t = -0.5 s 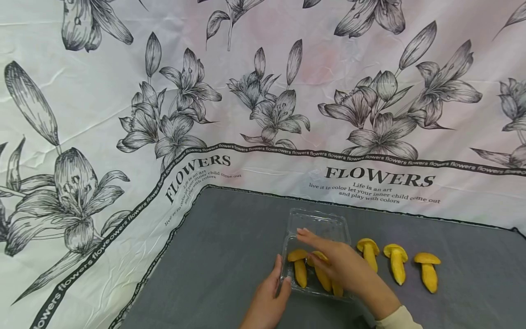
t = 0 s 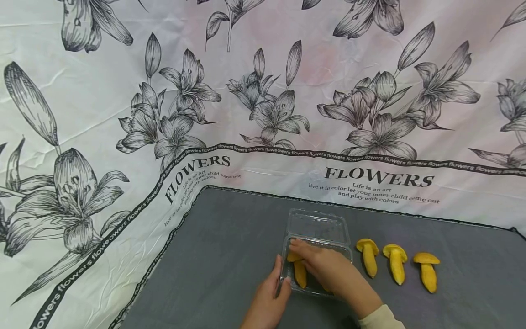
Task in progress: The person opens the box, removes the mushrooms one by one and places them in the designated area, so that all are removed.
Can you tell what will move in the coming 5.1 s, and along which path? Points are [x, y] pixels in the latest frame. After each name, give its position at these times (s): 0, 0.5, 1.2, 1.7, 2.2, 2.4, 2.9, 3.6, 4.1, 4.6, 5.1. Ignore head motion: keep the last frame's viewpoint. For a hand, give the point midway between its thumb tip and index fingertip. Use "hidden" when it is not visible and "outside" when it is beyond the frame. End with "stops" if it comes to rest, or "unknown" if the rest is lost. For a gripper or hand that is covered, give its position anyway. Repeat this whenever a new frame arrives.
yellow mushroom: [300, 269] [299, 269] [302, 267] [310, 260] [335, 249] [347, 250] [365, 255] [377, 274] [378, 288] [378, 292] [376, 293]
right hand: [300, 253] [301, 257] [302, 254] [310, 244] [337, 235] [348, 235] [368, 241] [378, 259] [376, 272] [374, 277] [374, 280]

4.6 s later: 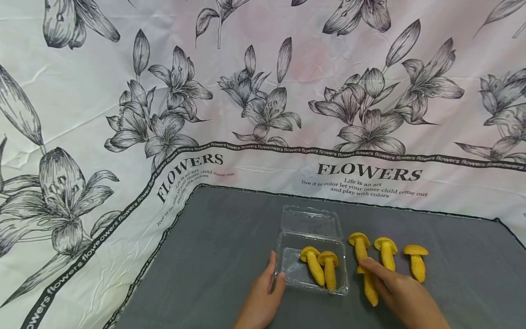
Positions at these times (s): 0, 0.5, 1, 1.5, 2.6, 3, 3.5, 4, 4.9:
yellow mushroom: [369, 284] [367, 285] [365, 290] [365, 294] [365, 301] stops
right hand: [366, 270] [365, 273] [365, 277] [364, 281] [367, 263] [358, 254] [345, 247] [328, 251] [325, 259]

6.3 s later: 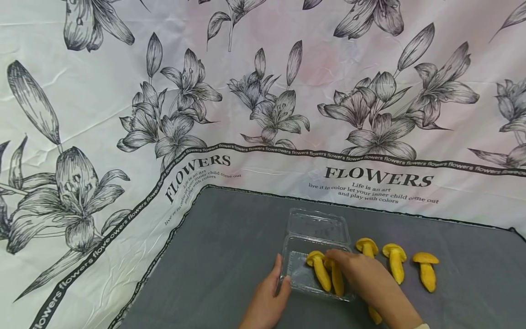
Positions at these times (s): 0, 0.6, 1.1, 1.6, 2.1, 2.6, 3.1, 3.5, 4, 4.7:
yellow mushroom: [336, 276] [334, 274] [337, 272] [345, 270] [361, 273] [376, 277] [393, 284] [405, 292] [412, 296] [412, 301]
right hand: [334, 259] [333, 255] [338, 254] [347, 250] [364, 252] [379, 257] [396, 264] [407, 266] [414, 274] [413, 285]

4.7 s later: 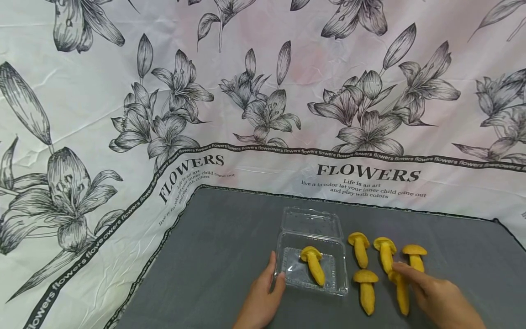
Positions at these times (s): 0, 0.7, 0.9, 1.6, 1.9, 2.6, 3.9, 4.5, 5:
right hand: [402, 276] [392, 274] [392, 274] [374, 253] [355, 242] [321, 241] [308, 250] stops

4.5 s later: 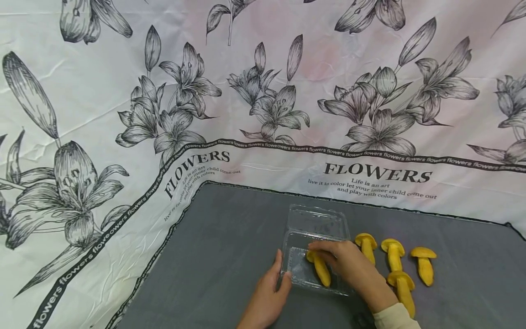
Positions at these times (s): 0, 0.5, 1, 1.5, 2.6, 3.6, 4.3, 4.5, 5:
yellow mushroom: [319, 267] [318, 268] [316, 268] [316, 268] [329, 264] [357, 263] [380, 264] [390, 266] [418, 275]
right hand: [316, 250] [316, 250] [315, 251] [315, 249] [327, 244] [356, 243] [381, 245] [390, 246] [418, 253]

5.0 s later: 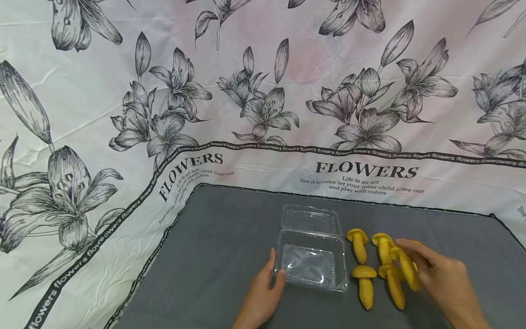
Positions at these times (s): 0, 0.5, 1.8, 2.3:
yellow mushroom: [405, 267] [418, 275] [424, 289] [421, 291]
right hand: [405, 245] [421, 256] [422, 266] [417, 270]

